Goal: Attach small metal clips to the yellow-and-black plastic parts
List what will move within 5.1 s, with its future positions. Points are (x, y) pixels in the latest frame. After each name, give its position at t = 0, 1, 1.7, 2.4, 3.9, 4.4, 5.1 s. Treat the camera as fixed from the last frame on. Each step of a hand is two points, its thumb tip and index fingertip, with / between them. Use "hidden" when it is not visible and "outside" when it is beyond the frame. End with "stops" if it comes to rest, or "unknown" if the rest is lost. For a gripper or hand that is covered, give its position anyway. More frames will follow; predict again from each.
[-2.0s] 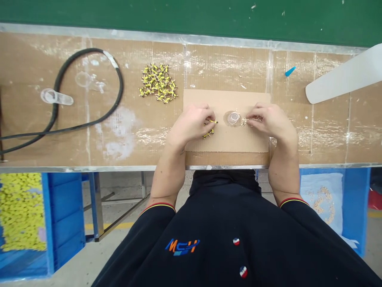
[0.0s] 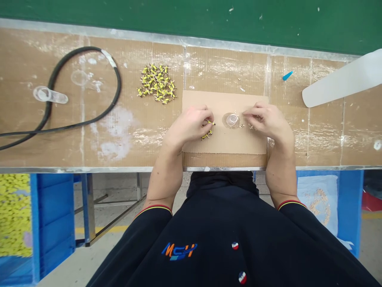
yellow-and-black plastic part: (211, 123) (208, 116) (213, 104) hidden hidden hidden (210, 96)
small metal clip: hidden hidden (256, 112) (242, 115) (236, 121) stops
left hand: (209, 124)/(211, 125) (208, 119)/(211, 116) (210, 106)/(216, 104) (232, 124)/(235, 124) (233, 123)/(236, 122) (229, 122)/(232, 117) (212, 100)/(207, 83)
right hand: (249, 117)/(242, 117) (248, 113)/(244, 116) (255, 114)/(260, 108) (245, 119)/(242, 116) (234, 125)/(256, 97) (238, 123)/(259, 101) (236, 122)/(241, 110)

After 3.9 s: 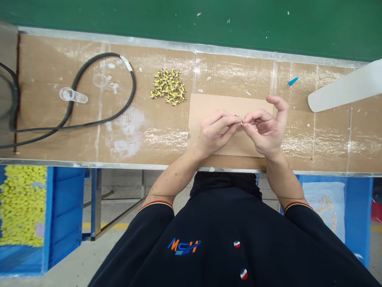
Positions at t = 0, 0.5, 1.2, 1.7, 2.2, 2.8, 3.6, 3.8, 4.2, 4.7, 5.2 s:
yellow-and-black plastic part: hidden hidden (219, 99) (220, 103) (240, 118) (241, 118) (241, 121) stops
small metal clip: (242, 123) (243, 124) (240, 123) (242, 122) (251, 119) (246, 120) hidden hidden hidden hidden hidden
left hand: (239, 125)/(243, 124) (235, 124)/(239, 119) (220, 103)/(216, 86) (226, 106)/(221, 101) (241, 121)/(240, 113) (245, 125)/(239, 120) (243, 125)/(242, 116) (244, 126)/(243, 117) (245, 126)/(242, 119) (245, 126)/(245, 120) (241, 125)/(245, 113)
right hand: (240, 127)/(262, 100) (244, 125)/(265, 104) (241, 125)/(247, 112) (242, 123)/(253, 112) (250, 123)/(269, 103) (247, 124)/(264, 107) (244, 124)/(260, 106) (246, 124)/(260, 108) (244, 123)/(259, 109) (243, 123)/(257, 109) (241, 124)/(255, 106)

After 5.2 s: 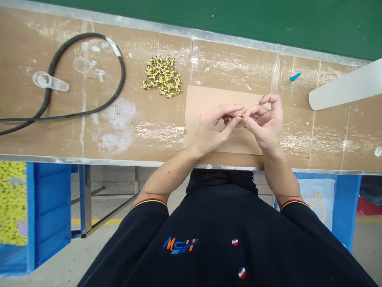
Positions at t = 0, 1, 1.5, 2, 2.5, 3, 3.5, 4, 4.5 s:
left hand: (242, 122)/(246, 109) (243, 125)/(241, 99) (243, 131)/(246, 104) (237, 120)/(241, 110) (239, 125)/(243, 113) (239, 127)/(243, 120) (239, 128)/(243, 122) (239, 128)/(244, 121) (164, 80)/(158, 72)
right hand: (241, 121)/(256, 102) (242, 122)/(257, 104) (240, 125)/(256, 111) (244, 124)/(252, 112) (239, 128)/(246, 127) (237, 132)/(244, 126) (238, 131)/(242, 130) (239, 129)/(241, 129) (259, 114)/(262, 105)

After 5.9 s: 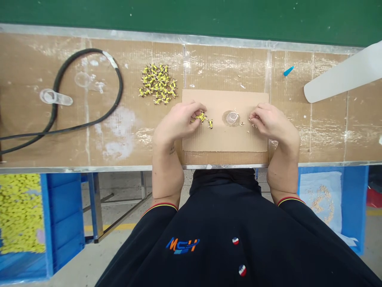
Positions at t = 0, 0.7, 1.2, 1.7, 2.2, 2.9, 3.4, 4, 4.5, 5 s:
yellow-and-black plastic part: (211, 124) (211, 124) (211, 124) (211, 124) (211, 124) (211, 124) (211, 124) (212, 125) (216, 120) (223, 112)
small metal clip: hidden (258, 106) (252, 109) (236, 127) (235, 127) (237, 129) (238, 124) (237, 119) (236, 119) (245, 117)
left hand: (196, 120)/(206, 114) (194, 112)/(204, 113) (202, 109)/(208, 105) (234, 127)/(236, 128) (235, 129)/(236, 130) (235, 132)/(237, 132) (228, 126)/(229, 120) (211, 125)/(214, 127) (215, 114)/(217, 118) (224, 113)/(225, 106)
right hand: (253, 119)/(253, 123) (259, 108)/(255, 108) (252, 110)/(253, 97) (236, 131)/(245, 110) (237, 130)/(247, 112) (236, 135)/(245, 110) (239, 126)/(252, 105) (238, 119)/(246, 110) (236, 119)/(244, 111) (245, 121)/(264, 104)

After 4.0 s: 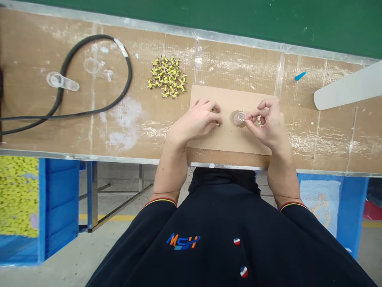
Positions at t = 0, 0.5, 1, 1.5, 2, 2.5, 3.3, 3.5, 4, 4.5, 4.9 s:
yellow-and-black plastic part: (218, 124) (224, 119) (233, 111) (246, 122) (247, 123) (247, 122) (245, 125) (244, 126) (246, 123) (246, 124) hidden
small metal clip: (244, 120) (243, 120) (255, 119) (250, 121) hidden hidden hidden hidden hidden hidden hidden
left hand: (216, 124)/(220, 126) (222, 113)/(224, 117) (235, 113)/(235, 106) (245, 124)/(246, 118) (247, 125)/(248, 121) (246, 125)/(250, 121) (246, 127)/(246, 104) (246, 128)/(246, 101) (243, 127)/(244, 122) (246, 128)/(245, 123) (187, 85)/(186, 83)
right hand: (246, 120)/(254, 111) (243, 120)/(252, 113) (255, 122)/(275, 107) (252, 126)/(271, 109) (249, 126)/(268, 109) (245, 125)/(266, 113) (244, 126)/(261, 110) (242, 127)/(260, 112) (247, 130)/(254, 119) (242, 133)/(249, 133) (253, 122)/(258, 116)

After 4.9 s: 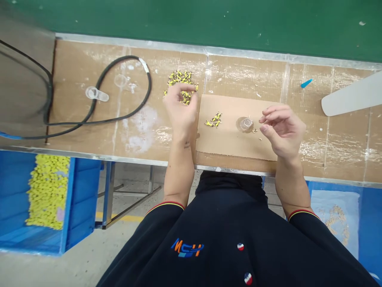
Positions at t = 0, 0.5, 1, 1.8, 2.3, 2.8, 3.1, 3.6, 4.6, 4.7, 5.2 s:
yellow-and-black plastic part: hidden hidden (221, 119) (231, 123) (241, 127) (235, 120) (217, 108) (226, 104) (248, 121) stops
small metal clip: hidden hidden hidden (262, 124) (253, 131) (252, 125) (251, 124) (249, 126) (260, 126) (258, 127) (252, 126)
left hand: (197, 94)/(196, 92) (207, 114)/(210, 108) (219, 121)/(226, 121) (247, 126)/(241, 124) (253, 131)/(252, 132) (247, 118)/(241, 119) (223, 108)/(218, 108) (232, 105)/(224, 103) (253, 127)/(242, 119) (253, 127)/(243, 121) (252, 128)/(253, 116)
right hand: (258, 127)/(263, 122) (263, 126)/(264, 126) (263, 139)/(262, 144) (263, 128)/(264, 126) (248, 137)/(252, 133) (253, 126)/(250, 127) (253, 124)/(251, 128) (249, 125)/(248, 128) (258, 128)/(258, 127) (258, 128)/(258, 127) (254, 128)/(255, 127)

